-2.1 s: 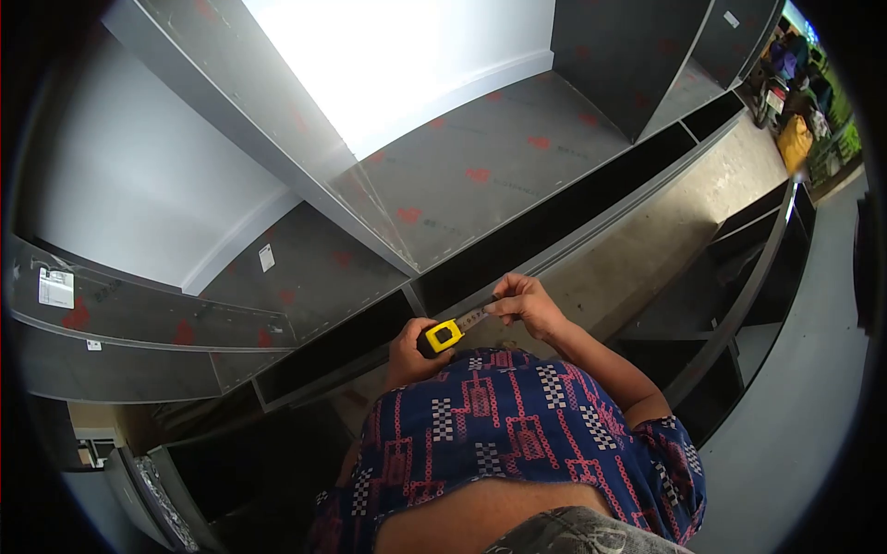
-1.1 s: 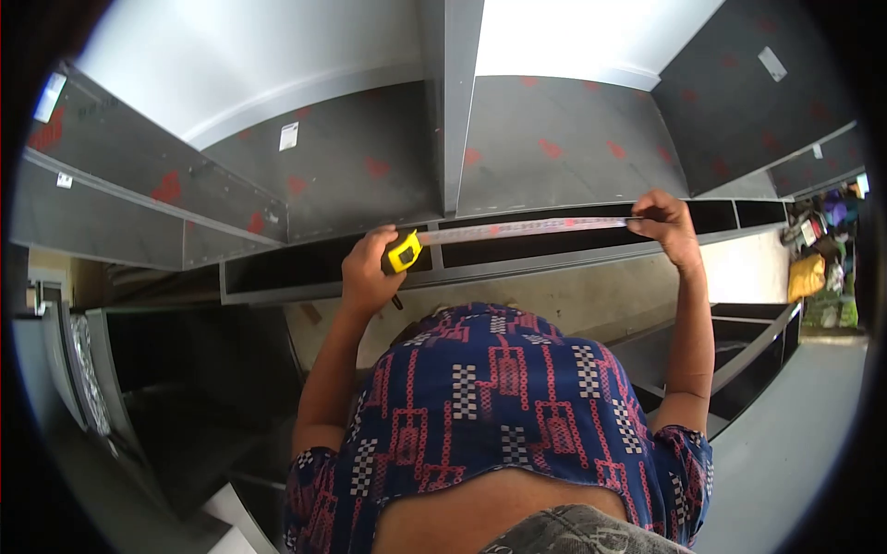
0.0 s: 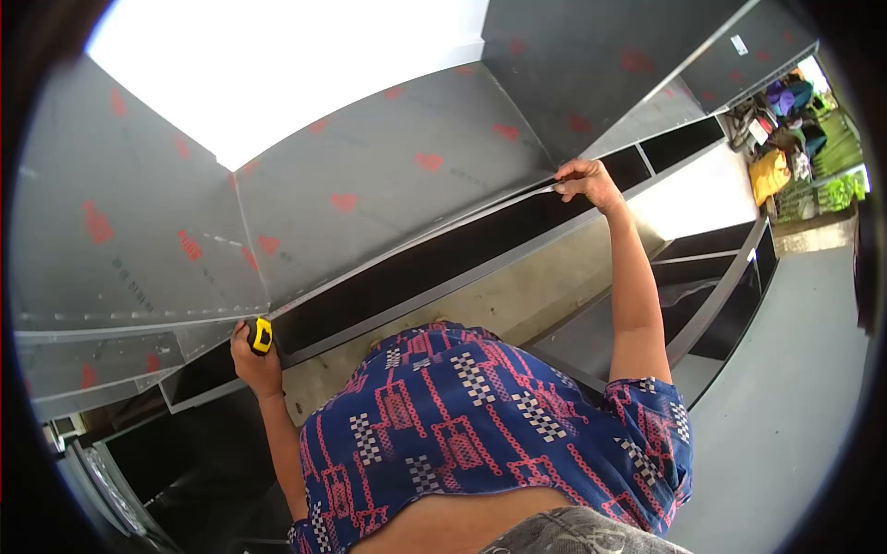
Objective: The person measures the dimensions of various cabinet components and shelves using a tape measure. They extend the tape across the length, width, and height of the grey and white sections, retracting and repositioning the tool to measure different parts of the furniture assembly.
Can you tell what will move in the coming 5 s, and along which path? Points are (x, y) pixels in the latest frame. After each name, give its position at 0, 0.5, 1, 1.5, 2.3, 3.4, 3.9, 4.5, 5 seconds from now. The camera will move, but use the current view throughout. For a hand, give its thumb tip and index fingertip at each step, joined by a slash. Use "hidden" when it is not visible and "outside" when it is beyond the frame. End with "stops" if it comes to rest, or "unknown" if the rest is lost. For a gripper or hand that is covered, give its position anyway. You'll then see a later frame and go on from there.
yellow and black tape measure: (259, 335) (254, 339) (250, 344) (245, 349) (261, 343) (255, 347) stops
left hand: (266, 336)/(245, 327) (257, 344)/(236, 337) (252, 351)/(232, 341) (251, 350)/(234, 340) (259, 346)/(241, 335) (254, 350)/(235, 339) (253, 351)/(235, 339) (251, 350)/(233, 340) (249, 358)/(232, 344)
right hand: (561, 186)/(558, 178) (583, 177)/(579, 167) (566, 186)/(564, 178) (557, 188)/(557, 186) (559, 188)/(560, 186) (553, 193)/(554, 191) (550, 195)/(552, 192) (543, 195)/(546, 193) (536, 198)/(537, 195)

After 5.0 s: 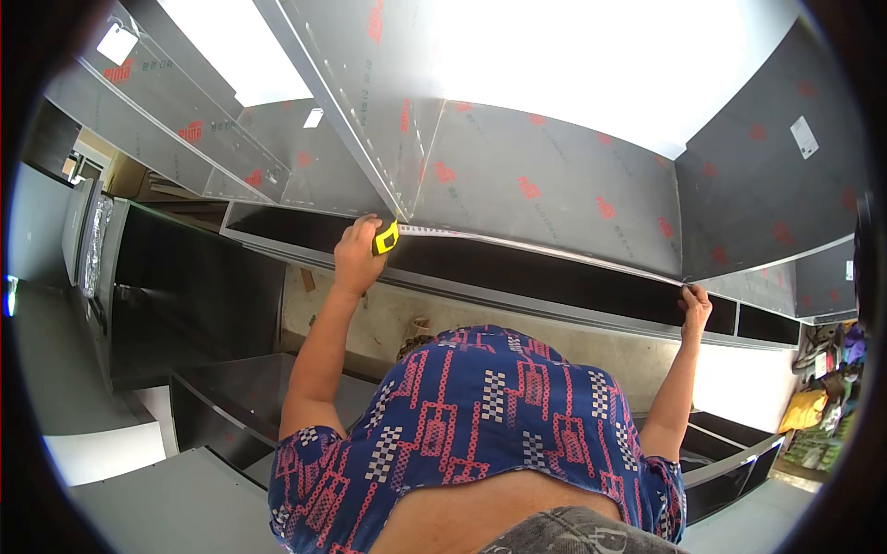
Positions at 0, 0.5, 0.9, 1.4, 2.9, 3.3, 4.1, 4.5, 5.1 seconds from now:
yellow and black tape measure: (385, 237) (503, 268) (588, 270) (644, 272) (465, 221) (419, 235) (286, 281) (276, 259) (270, 233)
left hand: (383, 243)/(379, 222) (495, 279)/(507, 251) (580, 277)/(591, 253) (633, 280)/(646, 259) (470, 236)/(459, 200) (432, 254)/(416, 217) (397, 259)/(376, 237) (392, 249)/(370, 219) (383, 242)/(364, 219)
right hand: (685, 288)/(686, 286) (681, 287)/(682, 287) (668, 282)/(670, 284) (655, 279)/(656, 274) (490, 211)/(490, 213) (445, 215)/(457, 210) unknown

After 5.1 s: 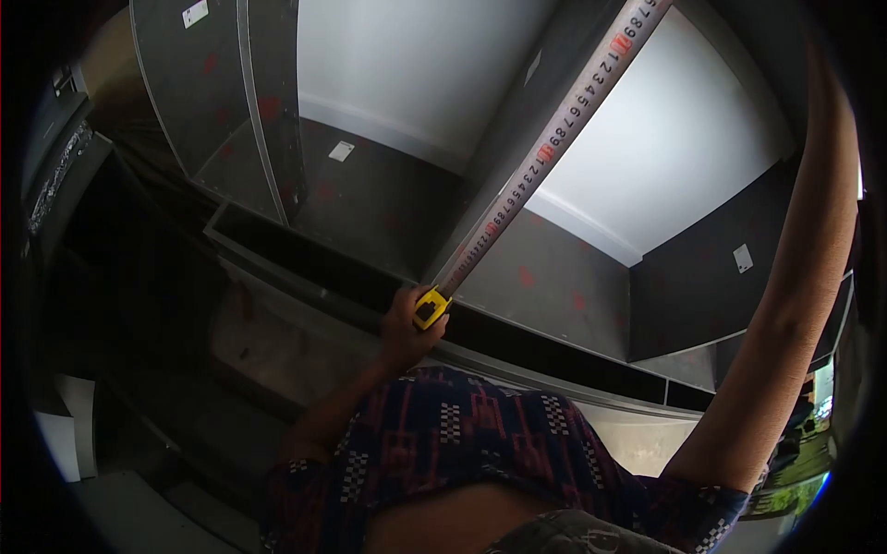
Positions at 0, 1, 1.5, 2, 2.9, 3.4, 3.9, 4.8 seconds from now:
left hand: (444, 318)/(430, 292) (429, 314)/(414, 300) stops

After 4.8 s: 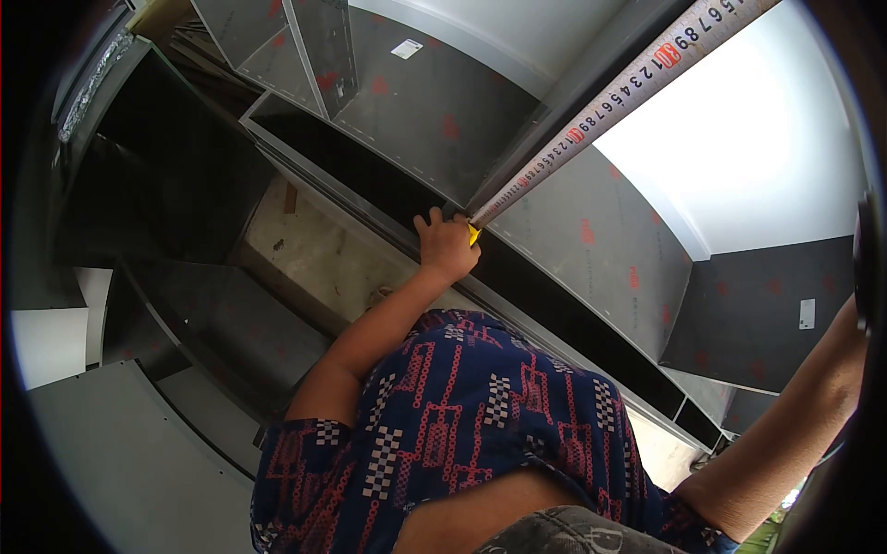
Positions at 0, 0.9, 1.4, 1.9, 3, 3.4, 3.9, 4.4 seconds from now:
yellow and black tape measure: (471, 234) (468, 243) (487, 264) (479, 277) (503, 269) (469, 248) (448, 229) (430, 213)
left hand: (473, 245)/(459, 228) (486, 251)/(474, 219) (506, 268)/(494, 225) (496, 282)/(492, 239) (509, 293)/(509, 255) (474, 262)/(470, 231) (461, 246)/(453, 218) (443, 223)/(432, 198)

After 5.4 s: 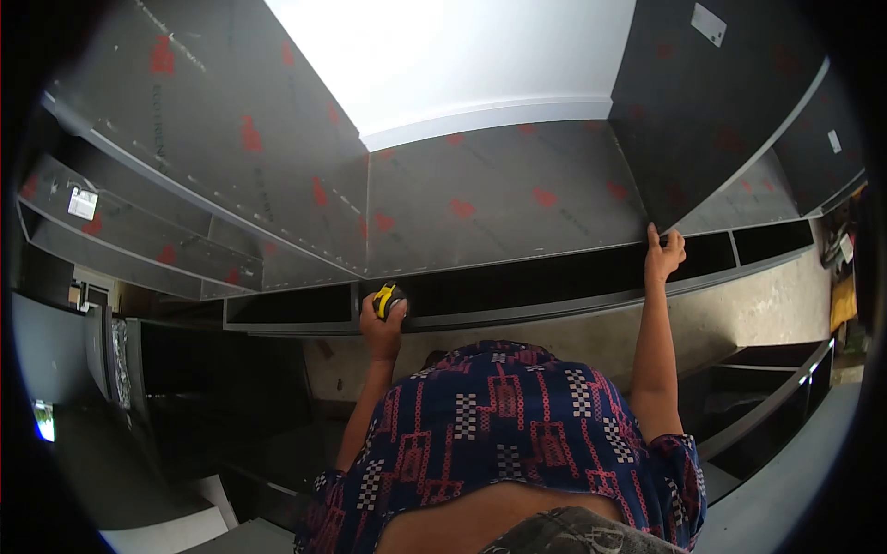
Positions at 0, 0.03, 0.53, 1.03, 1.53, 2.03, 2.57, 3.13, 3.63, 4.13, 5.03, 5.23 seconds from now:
yellow and black tape measure: (387, 301) (388, 300) (390, 300) (387, 298) (384, 295) (391, 297) (410, 302) (416, 304) (418, 305) (419, 307) (424, 309) (444, 307)
left hand: (401, 302)/(383, 294) (401, 303)/(383, 294) (402, 303)/(383, 295) (402, 300)/(383, 294) (396, 297)/(379, 291) (404, 299)/(387, 295) (428, 306)/(405, 298) (432, 312)/(410, 301) (435, 315)/(408, 300) (435, 317)/(411, 304) (441, 320)/(417, 300) (458, 319)/(434, 294)
right hand: (648, 227)/(665, 229) (649, 227)/(665, 229) (652, 227)/(667, 229) (645, 225)/(661, 226) (636, 224)/(652, 225) (646, 224)/(665, 222) (668, 227)/(687, 227) (677, 225)/(692, 226) (676, 224)/(693, 228) (675, 224)/(692, 227) (639, 230)/(643, 241) (544, 245)/(547, 259)

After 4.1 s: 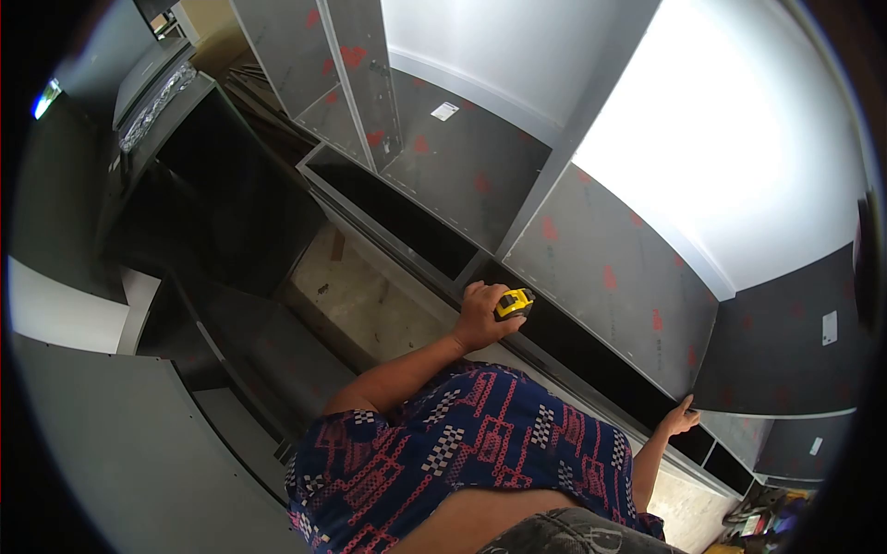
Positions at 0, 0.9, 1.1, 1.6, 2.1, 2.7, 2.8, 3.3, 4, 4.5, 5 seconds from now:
yellow and black tape measure: (513, 303) (519, 309) (540, 321) (541, 333) (592, 332) (685, 352) (690, 352) (738, 395) (732, 422) (723, 420) (709, 412)
left hand: (520, 321)/(509, 295) (526, 329)/(519, 297) (543, 340)/(541, 305) (543, 348)/(543, 317) (590, 347)/(595, 316) (679, 364)/(687, 335) (678, 358)/(683, 330) (680, 357)/(680, 329) (670, 376)/(668, 350) (663, 378)/(669, 345) (637, 375)/(641, 351)
right hand: (691, 394)/(696, 405) (677, 378)/(671, 387) (632, 338)/(622, 348) (566, 335)/(557, 331) (610, 329)/(606, 328) (718, 341)/(717, 344) (749, 338)/(747, 343) unknown

